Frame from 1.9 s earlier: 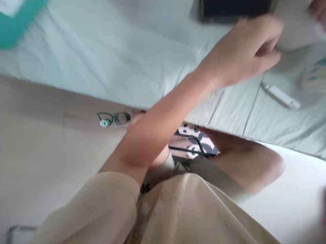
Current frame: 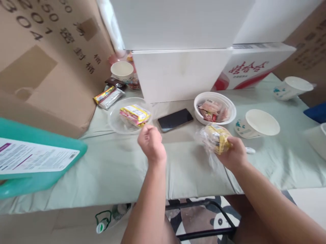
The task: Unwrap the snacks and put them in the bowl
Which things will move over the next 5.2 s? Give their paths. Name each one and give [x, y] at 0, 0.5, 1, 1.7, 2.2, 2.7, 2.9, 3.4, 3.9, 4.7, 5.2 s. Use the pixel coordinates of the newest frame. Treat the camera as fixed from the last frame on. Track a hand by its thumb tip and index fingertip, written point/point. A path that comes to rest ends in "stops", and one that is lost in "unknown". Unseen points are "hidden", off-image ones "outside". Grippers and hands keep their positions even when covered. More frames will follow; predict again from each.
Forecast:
yellow and black snack packets: [218, 138] [220, 140] [208, 138] [209, 139] [206, 135] [205, 137] [205, 136] [196, 127] [218, 146] [212, 145] [216, 146]
clear plastic wrap: [213, 138] [219, 140] [209, 138] [211, 139] [208, 136] [207, 138] [207, 136] [196, 127] [222, 148] [224, 148] [222, 146]
white utility knife: [246, 150] [246, 150] [231, 143] [217, 141] [216, 139] [216, 139] [217, 140] [226, 138] [234, 142] stops
left hand: [155, 126]/[154, 137] [222, 142]/[210, 131] [207, 134]/[201, 131] [211, 137]/[202, 132] [207, 137]/[199, 126] [207, 137]/[198, 126] [204, 134]/[196, 126] [192, 125]/[183, 123] [212, 148]/[211, 144] [209, 144]/[207, 142] [195, 129]/[190, 133]
right hand: [224, 136]/[212, 129] [229, 138]/[221, 143] [236, 147]/[235, 147] [219, 145]/[213, 142] [222, 142]/[212, 137] [220, 144]/[210, 138] [221, 145]/[211, 139] [227, 142]/[219, 137] [222, 150]/[216, 134] [233, 147]/[231, 148] [239, 144]/[236, 144]

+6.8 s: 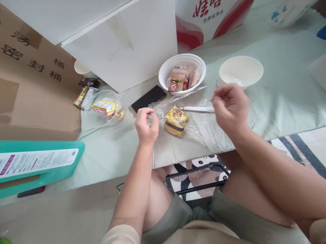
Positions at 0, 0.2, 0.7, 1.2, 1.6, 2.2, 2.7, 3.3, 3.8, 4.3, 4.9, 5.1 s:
yellow and black snack packets: [176, 121] [176, 121] [172, 123] [170, 123] [171, 126] [172, 127] [183, 105] [182, 72] stops
clear plastic wrap: [183, 117] [184, 121] [178, 128] [171, 128] [169, 127] [171, 128] [175, 127] [170, 125] [164, 138] [162, 136] [159, 133] [160, 135]
left hand: [154, 116]/[155, 113] [163, 123]/[167, 112] [151, 129]/[155, 130] [143, 125]/[144, 131] [146, 123]/[139, 115] [157, 118]/[162, 110] [155, 117]/[161, 115] [160, 125]/[161, 114] [165, 165]/[165, 143] [135, 147]/[136, 147] [128, 138]/[130, 140] [129, 137]/[130, 139]
right hand: [214, 99]/[211, 95] [190, 119]/[183, 114] [172, 127]/[173, 113] [174, 133]/[168, 111] [177, 133]/[171, 124] [180, 135]/[169, 123] [184, 113]/[183, 91] [172, 138]/[164, 128] [188, 159]/[183, 160] [200, 157]/[190, 129] [182, 116]/[185, 123] [184, 123]/[188, 132]

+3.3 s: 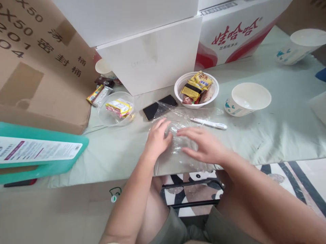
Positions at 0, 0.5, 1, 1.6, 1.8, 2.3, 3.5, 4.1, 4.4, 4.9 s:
clear plastic wrap: [179, 134] [172, 145] [174, 143] [169, 140] [169, 143] [169, 144] [169, 141] [176, 152] [185, 175] [178, 146]
left hand: [169, 132]/[172, 122] [170, 174]/[172, 151] [146, 150]/[146, 151] [138, 140]/[139, 143] [138, 140]/[139, 142] [137, 132]/[138, 136] [160, 138]/[159, 126] [160, 142]/[165, 139] [171, 151]/[174, 143] [161, 127]/[167, 131]
right hand: [183, 147]/[176, 136] [194, 170]/[190, 171] [211, 170]/[202, 141] [194, 128]/[195, 135] [195, 134]/[197, 143] [197, 141]/[206, 154] [186, 158]/[184, 154] [212, 126]/[207, 127] [186, 150]/[181, 129] [197, 145]/[193, 122]

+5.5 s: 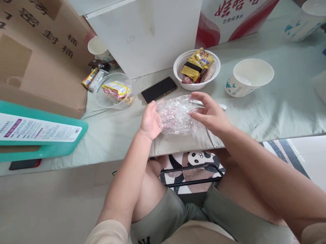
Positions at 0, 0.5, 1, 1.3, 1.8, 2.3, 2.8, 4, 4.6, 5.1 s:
clear plastic wrap: [178, 116] [180, 115] [184, 115] [180, 121] [186, 130] [180, 119] [193, 106] [247, 75] [242, 77] [242, 77]
black smartphone: [159, 90] [159, 90] [159, 90] [159, 90] [159, 90] [159, 90] [159, 90] hidden [163, 87] [157, 79]
left hand: [155, 100]/[166, 102] [170, 110]/[159, 89] [174, 114]/[175, 112] [163, 108]/[165, 117] [178, 122]/[178, 108] [179, 114]/[178, 112] [191, 110]/[184, 104] [250, 72]/[254, 73] [163, 98]/[158, 84] [159, 89]/[154, 73]
right hand: [190, 112]/[188, 94] [192, 112]/[197, 88] [190, 112]/[186, 110] [199, 111]/[194, 120] [190, 131]/[191, 132] [186, 114]/[180, 113] [196, 105]/[197, 96] [217, 100]/[218, 102] [179, 113]/[180, 116] [172, 120]/[172, 122]

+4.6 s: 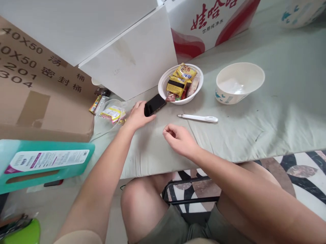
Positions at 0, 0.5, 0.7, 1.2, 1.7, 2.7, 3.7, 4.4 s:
white utility knife: [199, 118] [199, 118] [199, 118] [199, 118] [199, 118] [165, 127] [170, 129] [187, 122]
black smartphone: [154, 105] [148, 98] [145, 100] stops
pink and yellow wafer packets: [111, 115] [111, 115] [111, 115] [115, 114] [96, 109] [156, 125] [163, 125] [155, 123]
clear plastic wrap: [111, 115] [111, 115] [111, 115] [115, 114] [96, 109] [155, 126] [161, 125] [152, 124]
left hand: [154, 117]/[149, 103] [151, 108]/[145, 93] [135, 105]/[130, 93] [128, 118]/[124, 112] [100, 112]/[94, 107] [150, 131]/[155, 118] [161, 127]/[160, 126] [149, 125]/[143, 123]
right hand: [164, 135]/[165, 138] [159, 141]/[159, 144] [158, 144]/[158, 146] [153, 146]/[153, 149] [165, 141]/[163, 144] [160, 127]/[164, 126] [165, 128]/[173, 128] [183, 124]/[184, 123]

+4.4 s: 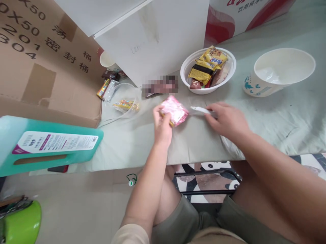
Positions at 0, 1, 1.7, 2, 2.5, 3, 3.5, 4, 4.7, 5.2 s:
white utility knife: [208, 112] [232, 102] stops
pink and yellow wafer packets: [174, 110] [192, 117] [193, 119] [192, 125] [192, 125] [192, 126] [189, 126] [190, 123] [200, 70] [198, 72]
clear plastic wrap: [174, 110] [193, 118] [189, 125] [197, 137] [194, 127] [192, 133] [195, 132] [194, 135] [198, 136] [200, 137]
left hand: [170, 111]/[163, 109] [158, 113]/[157, 117] [169, 131]/[172, 131] [175, 151]/[175, 157] [182, 141]/[178, 113] [156, 110]/[160, 114] [170, 121]/[169, 124] [168, 109]/[165, 115] [175, 109]/[171, 114] [176, 110]/[172, 115]
right hand: [206, 114]/[204, 112] [235, 109]/[227, 110] [213, 131]/[211, 134] [215, 138]/[218, 138] [210, 113]/[209, 92] [199, 124]/[196, 117] [193, 134]/[184, 119] [192, 136]/[186, 113] [199, 80]/[204, 51] [201, 79]/[206, 54]

